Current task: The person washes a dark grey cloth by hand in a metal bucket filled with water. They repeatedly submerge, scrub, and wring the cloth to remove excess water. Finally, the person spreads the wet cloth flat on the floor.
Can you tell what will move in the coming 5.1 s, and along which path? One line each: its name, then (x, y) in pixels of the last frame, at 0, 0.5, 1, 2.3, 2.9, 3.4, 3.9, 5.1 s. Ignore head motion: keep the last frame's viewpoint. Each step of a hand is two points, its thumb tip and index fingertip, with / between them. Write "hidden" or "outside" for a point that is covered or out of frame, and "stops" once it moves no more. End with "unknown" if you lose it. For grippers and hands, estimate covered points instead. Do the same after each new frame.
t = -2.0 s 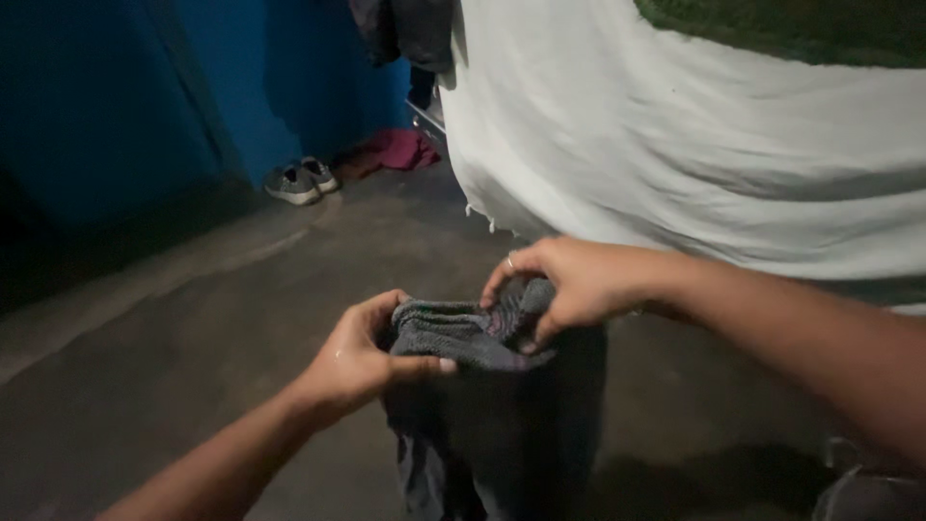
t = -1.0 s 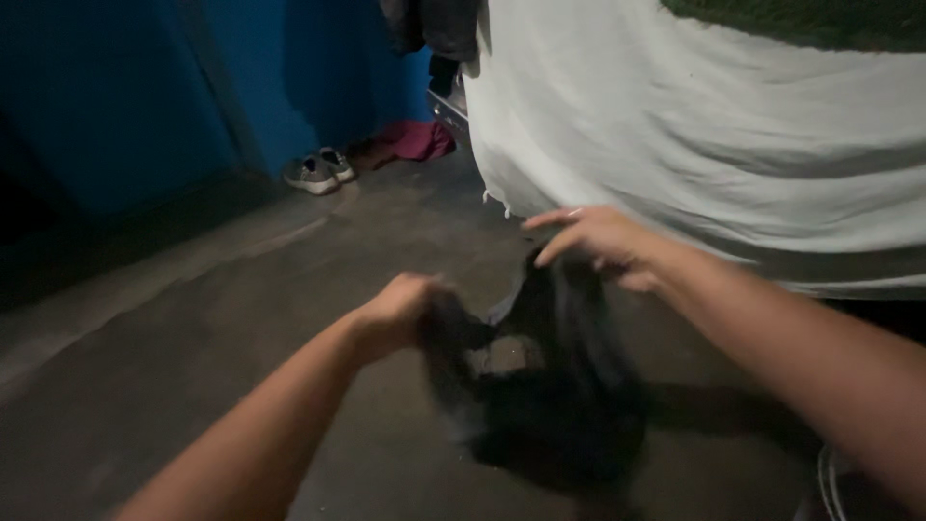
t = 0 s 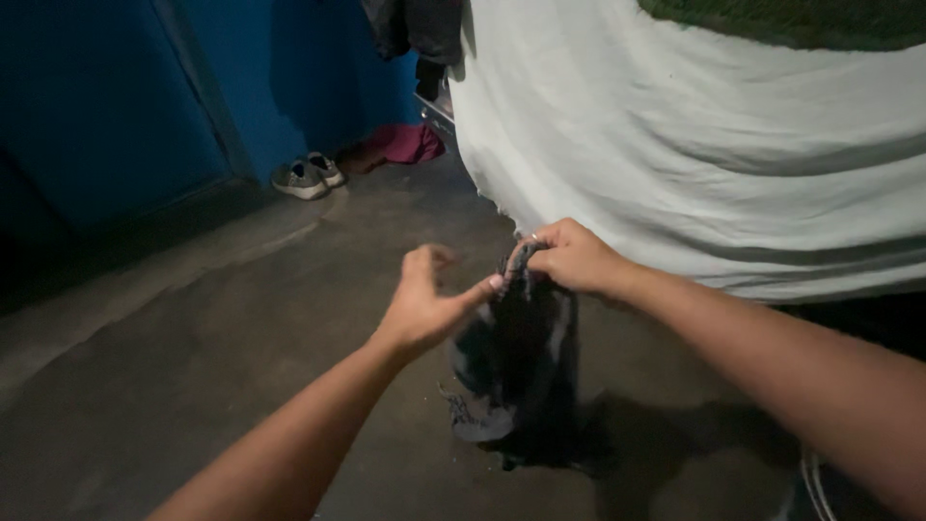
dark grey cloth: (517, 355) (534, 314) (476, 205) (449, 403) (436, 345) (415, 424) stops
metal bucket: (820, 493) (820, 493) (820, 493) (820, 493) (820, 493) (820, 493) (820, 493) (919, 405)
left hand: (495, 279)/(455, 261) (487, 390)/(467, 339) (235, 76)/(198, 15) (318, 468)/(334, 439) (271, 337)/(264, 381) (341, 438)/(325, 398) (586, 373)/(576, 364) (833, 410)/(819, 387)
right hand: (523, 267)/(507, 270) (566, 191)/(547, 192) (638, 51)/(595, 7) (488, 470)/(481, 461) (469, 401)/(451, 381) (447, 406)/(457, 398) (617, 350)/(635, 357) (880, 455)/(909, 501)

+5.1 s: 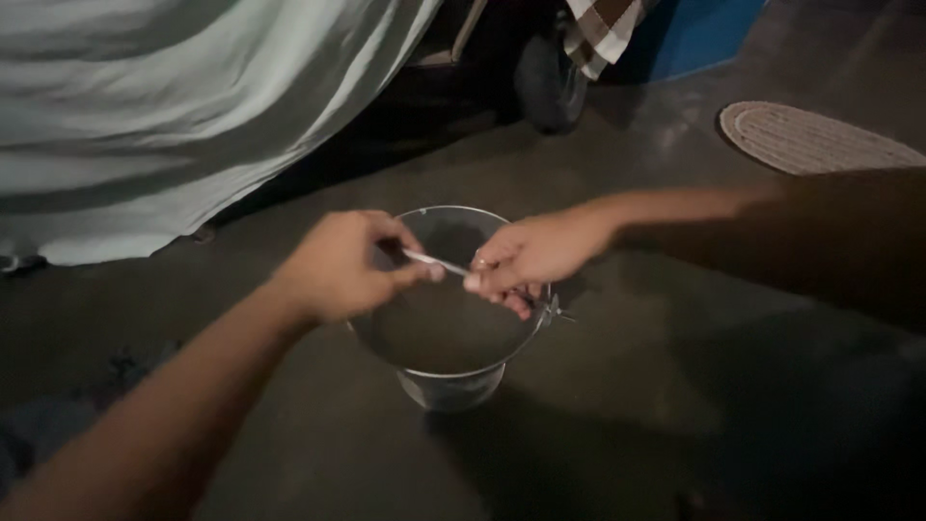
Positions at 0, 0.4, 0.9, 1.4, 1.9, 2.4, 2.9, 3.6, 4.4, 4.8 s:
metal bucket: (449, 307) (549, 290) (563, 268) (674, 221) (761, 204) (780, 216) (766, 223) (757, 221) (746, 216) (746, 216)
left hand: (429, 279)/(413, 263) (456, 241)/(443, 246) (456, 192)/(442, 232) (578, 123)/(542, 163) (703, 102)/(658, 140) (747, 115)/(698, 143) (735, 130)/(691, 153) (699, 233)/(668, 228) (596, 246)/(589, 219) (443, 229)/(418, 219)
right hand: (469, 291)/(498, 305) (575, 273)/(590, 288) (567, 213)/(582, 223) (677, 133)/(680, 149) (816, 137)/(819, 155) (866, 145)/(870, 179) (866, 185)/(847, 189) (833, 247)/(827, 253) (701, 220)/(692, 210) (509, 183)/(505, 173)

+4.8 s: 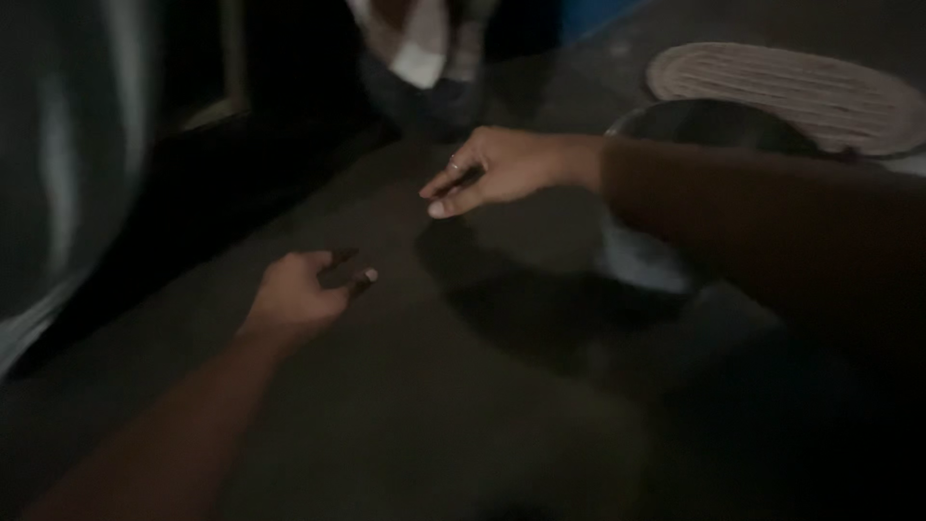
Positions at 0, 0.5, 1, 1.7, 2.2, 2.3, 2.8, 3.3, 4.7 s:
left hand: (374, 280)/(341, 269) (88, 473)/(52, 447) outside outside outside outside outside outside outside
right hand: (438, 215)/(431, 199) (123, 343)/(152, 328) outside outside outside outside outside outside outside

